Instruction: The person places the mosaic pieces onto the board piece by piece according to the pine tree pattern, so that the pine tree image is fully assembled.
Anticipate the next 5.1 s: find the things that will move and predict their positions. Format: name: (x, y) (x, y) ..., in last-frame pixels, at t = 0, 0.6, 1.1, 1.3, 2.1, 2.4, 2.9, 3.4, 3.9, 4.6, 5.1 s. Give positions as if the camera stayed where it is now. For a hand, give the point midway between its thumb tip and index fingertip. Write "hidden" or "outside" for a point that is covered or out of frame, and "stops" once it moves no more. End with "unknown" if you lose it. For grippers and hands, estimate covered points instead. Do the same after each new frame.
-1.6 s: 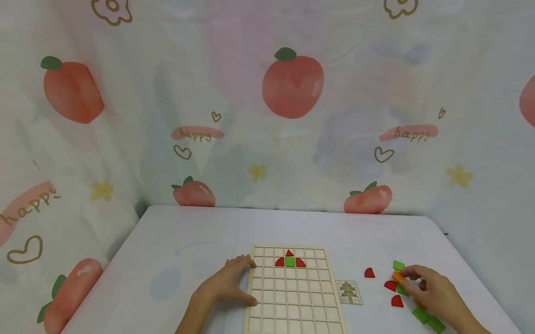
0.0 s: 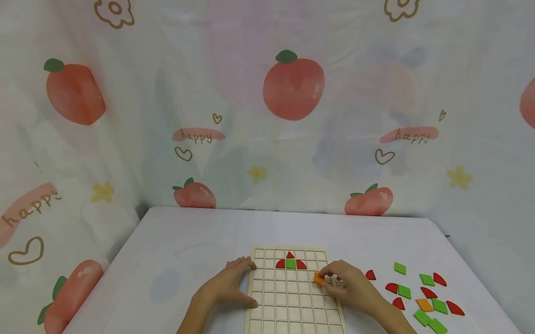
orange square tile: (318, 277) (294, 278) (291, 275) stops
right hand: (329, 279) (306, 282) (302, 279) (302, 278) (327, 283) (338, 283) (360, 280) (381, 283) (401, 289) (411, 292) (409, 290)

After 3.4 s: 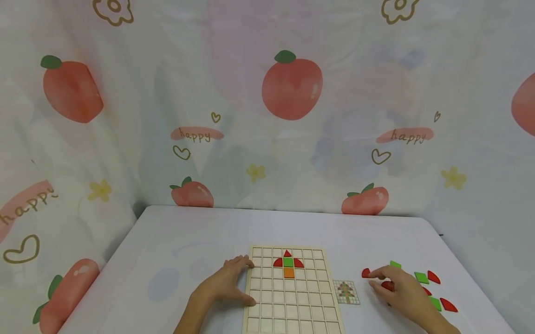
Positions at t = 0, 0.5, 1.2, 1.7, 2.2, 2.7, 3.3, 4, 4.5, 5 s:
green square tile: (400, 289) (400, 289) (399, 287) (398, 287) (384, 285) (362, 282) (335, 278) (308, 275) (300, 274) (300, 274)
right hand: (377, 281) (396, 287) (406, 289) (404, 288) (391, 286) (368, 285) (342, 280) (316, 277) (309, 275) (308, 275)

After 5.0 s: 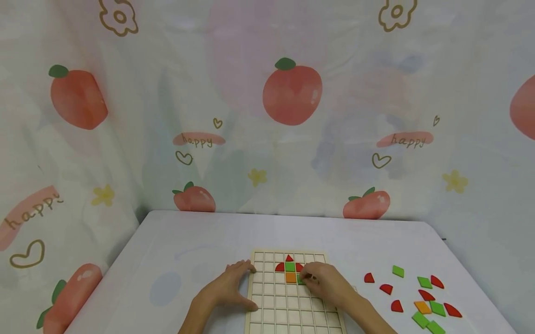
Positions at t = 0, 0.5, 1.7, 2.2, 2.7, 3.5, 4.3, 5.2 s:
green square tile: (398, 271) (398, 271) (398, 271) (398, 271) (398, 270) (397, 273) (375, 270) (344, 270)
right hand: (310, 280) (312, 281) (374, 281) (396, 279) (402, 275) (403, 273) (381, 270) (352, 270)

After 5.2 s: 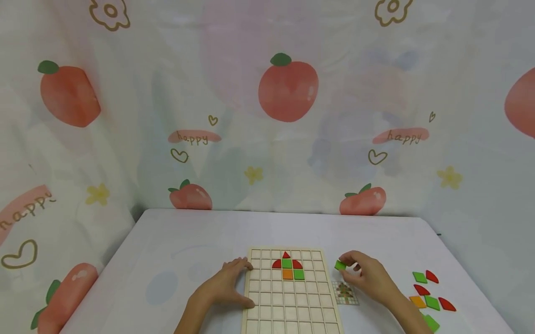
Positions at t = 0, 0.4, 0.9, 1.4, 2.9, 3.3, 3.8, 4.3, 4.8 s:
green square tile: (340, 266) (322, 267) (304, 270) (284, 275) (277, 274) stops
right hand: (349, 266) (332, 266) (311, 270) (292, 276) (316, 276) (339, 274) (366, 275) (394, 280) (416, 288)

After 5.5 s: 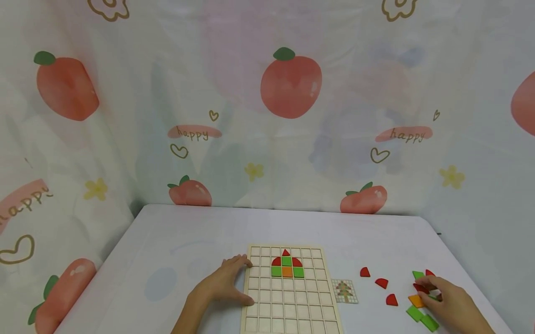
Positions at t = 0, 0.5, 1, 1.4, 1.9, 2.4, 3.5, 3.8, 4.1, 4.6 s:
red quarter-circle tile: (421, 288) (415, 283) (382, 280) (356, 282) (328, 277) (312, 273) stops
right hand: (422, 289) (417, 282) (386, 281) (361, 284) (332, 279) (317, 274) (340, 274) (354, 275) (371, 277) (384, 280)

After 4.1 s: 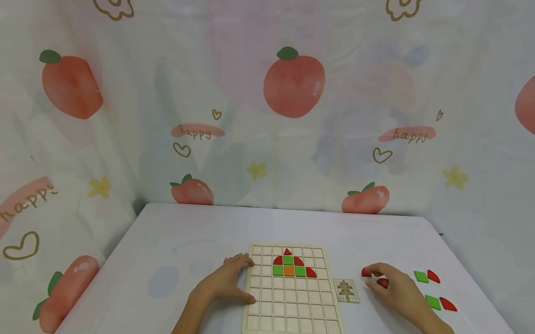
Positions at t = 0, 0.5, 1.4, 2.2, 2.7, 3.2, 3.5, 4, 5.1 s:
red quarter-circle tile: (383, 282) (383, 282) (375, 276) (341, 274) (317, 272) (291, 272) (279, 272) (267, 270) (268, 271)
right hand: (373, 277) (386, 280) (378, 276) (347, 272) (323, 270) (298, 271) (286, 271) (274, 270) (299, 272)

